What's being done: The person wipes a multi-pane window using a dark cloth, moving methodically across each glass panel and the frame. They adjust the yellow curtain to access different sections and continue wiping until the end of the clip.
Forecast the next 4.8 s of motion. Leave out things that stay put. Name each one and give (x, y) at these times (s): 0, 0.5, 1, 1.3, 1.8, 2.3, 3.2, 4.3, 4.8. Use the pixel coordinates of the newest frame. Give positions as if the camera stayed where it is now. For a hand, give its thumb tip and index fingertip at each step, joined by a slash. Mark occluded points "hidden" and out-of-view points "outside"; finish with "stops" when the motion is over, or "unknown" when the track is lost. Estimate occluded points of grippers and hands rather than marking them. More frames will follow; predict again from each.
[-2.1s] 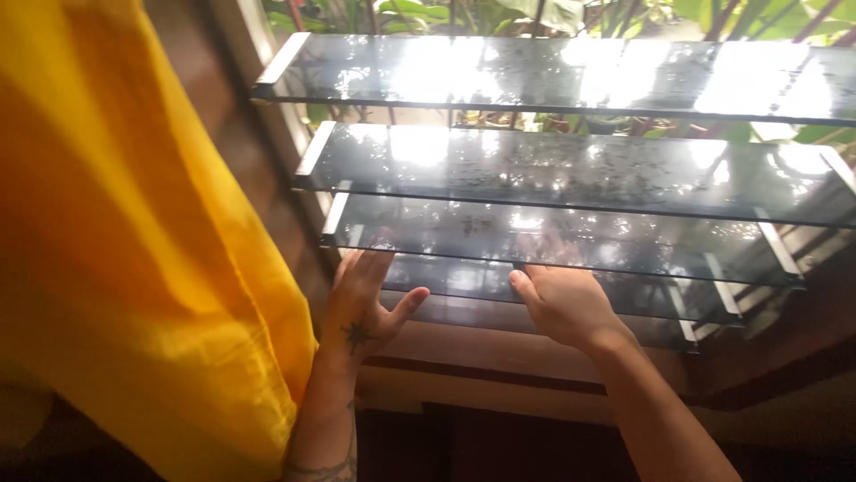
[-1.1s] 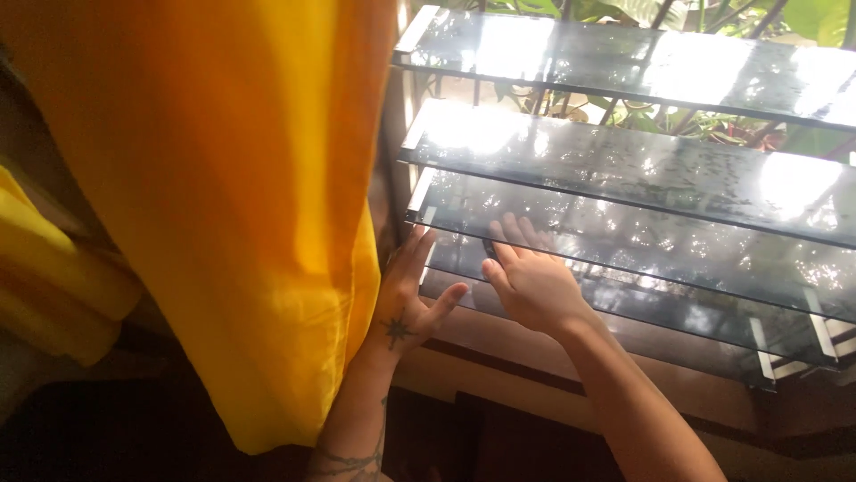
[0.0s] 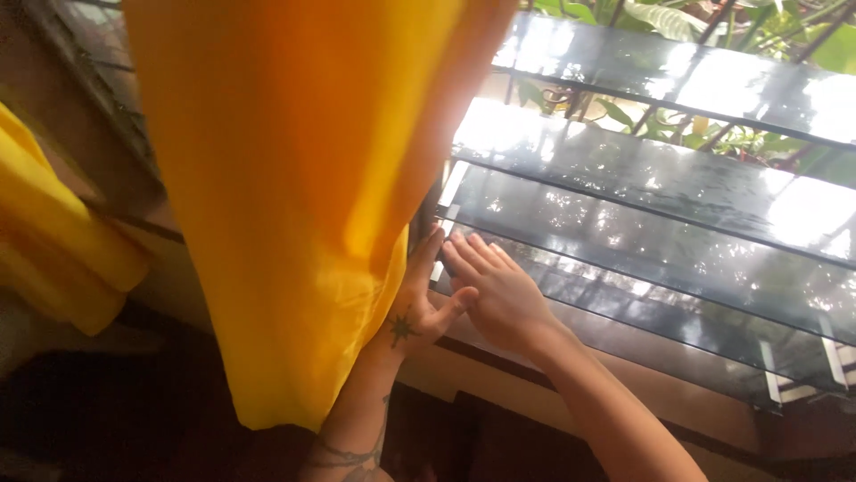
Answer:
dark cloth: hidden (551, 272) (499, 251) (461, 239) (511, 258) (604, 295) (743, 361) outside outside
yellow curtain: (301, 194) (296, 191) (294, 184) (294, 176) (378, 170) (709, 288) stops
left hand: (471, 292)/(443, 232) (472, 294)/(446, 233) (467, 288)/(447, 233) (467, 286)/(449, 233) (489, 294)/(472, 237) (540, 308)/(521, 250) (594, 317)/(585, 261) (628, 332)/(615, 284) (666, 314)/(664, 245)
right hand: (463, 289)/(446, 258) (552, 293)/(558, 260) (501, 250)/(511, 225) (464, 254)/(462, 232) (515, 283)/(512, 248) (608, 297)/(604, 279) (765, 348)/(765, 345) outside outside

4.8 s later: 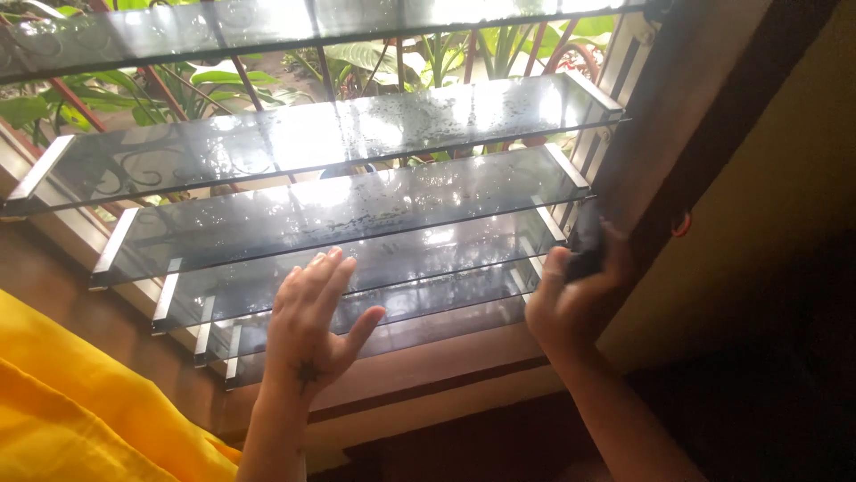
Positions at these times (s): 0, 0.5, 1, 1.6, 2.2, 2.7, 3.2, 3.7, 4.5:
dark cloth: (586, 241) (500, 244) (491, 231) (479, 234) (479, 236) (416, 245) (494, 230) (448, 233) (495, 231)
left hand: (384, 311)/(352, 260) (381, 311)/(356, 268) (381, 313)/(354, 268) (380, 312)/(352, 267) (360, 311)/(332, 269) (348, 302)/(318, 258) (350, 302)/(321, 261) (351, 300)/(322, 260) (357, 303)/(326, 262)
right hand: (560, 248)/(605, 224) (503, 265)/(500, 231) (501, 235)/(512, 249) (489, 248)/(482, 227) (484, 230)/(504, 240) (416, 266)/(415, 237) (495, 239)/(505, 257) (451, 243)/(465, 255) (495, 240)/(493, 220)

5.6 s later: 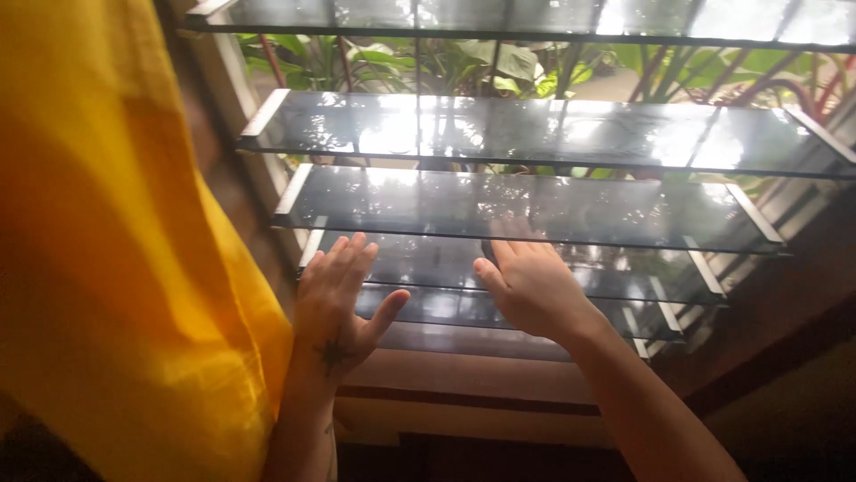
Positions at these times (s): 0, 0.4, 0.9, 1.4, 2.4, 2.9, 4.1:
dark cloth: (490, 252) (465, 256) (528, 258) (455, 248) (441, 263) (395, 242) (371, 240)
yellow curtain: (127, 254) (127, 254) (127, 254) (81, 263) (94, 269) (108, 278) (109, 266)
left hand: (408, 298)/(376, 248) (395, 302)/(366, 251) (380, 300)/(353, 253) (366, 314)/(338, 255) (353, 320)/(320, 256) stops
right hand: (482, 262)/(495, 241) (469, 280)/(464, 244) (529, 281)/(529, 243) (453, 260)/(457, 230) (452, 287)/(445, 248) (388, 258)/(397, 229) (385, 260)/(379, 241)

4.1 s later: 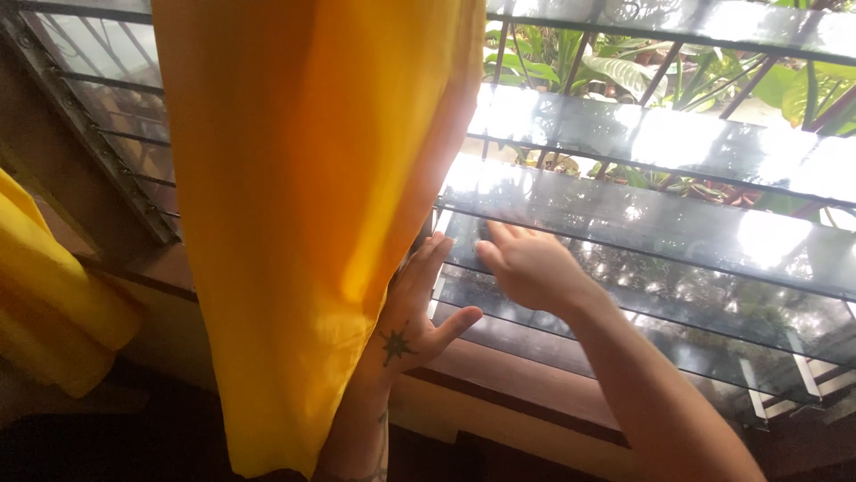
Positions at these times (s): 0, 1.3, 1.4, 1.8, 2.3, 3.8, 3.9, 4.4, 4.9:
dark cloth: (486, 236) (449, 226) (453, 230) (470, 249) (497, 280) (778, 326) (792, 330) (845, 342) outside
yellow curtain: (308, 214) (311, 207) (306, 207) (295, 212) (292, 206) (388, 283) stops
left hand: (480, 313)/(452, 242) (477, 309)/(441, 234) (476, 308)/(440, 233) (482, 310)/(442, 232) (494, 321)/(460, 239) (632, 358)/(619, 279) (641, 359)/(629, 280) (659, 360)/(650, 287) (655, 359)/(645, 285)
right hand: (498, 257)/(492, 238) (450, 238)/(457, 214) (437, 242)/(445, 213) (444, 287)/(432, 243) (508, 298)/(499, 261) (774, 343)/(777, 306) (790, 347)/(790, 310) outside/(835, 325) outside

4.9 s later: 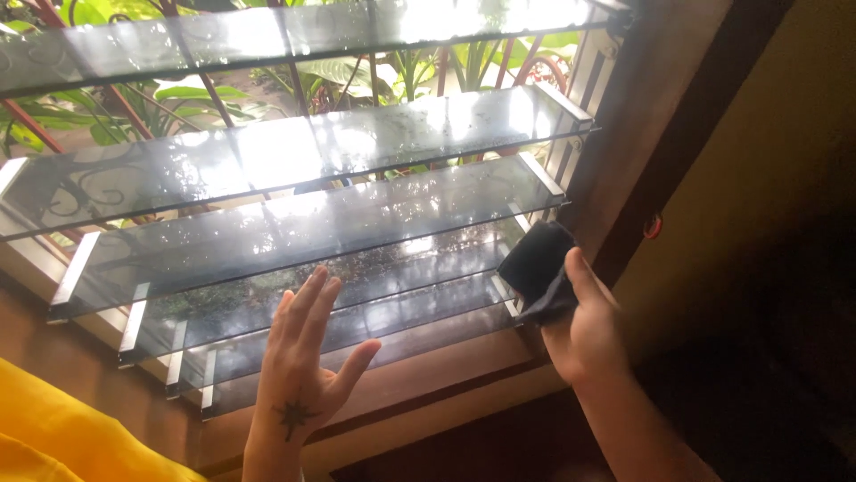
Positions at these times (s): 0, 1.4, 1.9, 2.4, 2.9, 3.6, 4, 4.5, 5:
dark cloth: (539, 270) (487, 195) (489, 212) (458, 177) (434, 176) (408, 202) (488, 178) (433, 176) (327, 210)
left hand: (376, 346)/(337, 286) (363, 351)/(322, 290) (360, 350)/(320, 290) (352, 354)/(311, 290) (338, 358)/(305, 303) (266, 298)/(218, 243) (268, 296)/(221, 244) (279, 298)/(223, 241) (279, 297)/(228, 241)
right hand: (575, 251)/(548, 238) (485, 194)/(500, 176) (514, 192)/(485, 184) (470, 186)/(467, 159) (440, 187)/(432, 161) (423, 227)/(404, 193) (497, 189)/(494, 159) (431, 185)/(438, 164) (335, 233)/(323, 195)

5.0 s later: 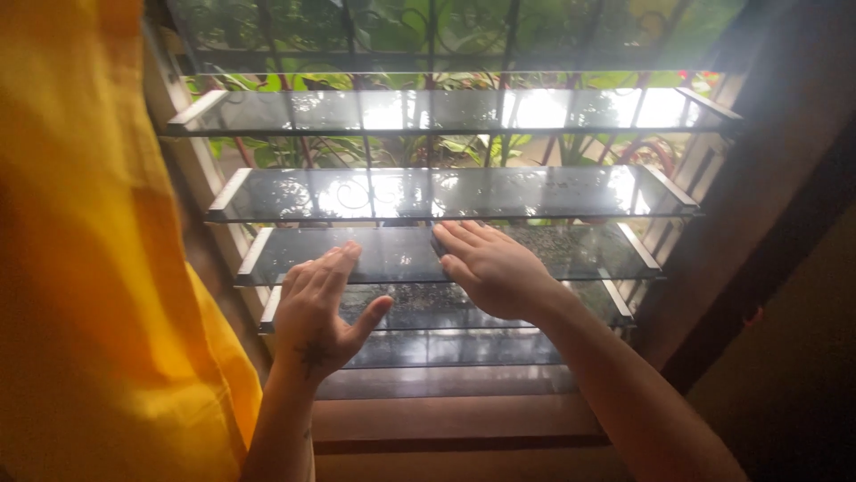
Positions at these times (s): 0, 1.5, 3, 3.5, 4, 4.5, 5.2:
dark cloth: (439, 242) (396, 253) (450, 238) (375, 240) hidden hidden hidden
yellow curtain: (100, 268) (100, 268) (100, 268) (53, 298) (75, 296) (89, 298) (74, 304)
left hand: (390, 303)/(361, 252) (391, 305)/(357, 252) (345, 315)/(303, 257) (305, 326)/(262, 274) (261, 351)/(220, 295) (238, 360)/(199, 311) (237, 383)/(196, 335)
right hand: (444, 261)/(436, 230) (399, 268)/(394, 238) (445, 251)/(453, 227) (366, 255)/(379, 227) (293, 254)/(309, 227) (232, 291)/(264, 237) (274, 284)/(246, 260)

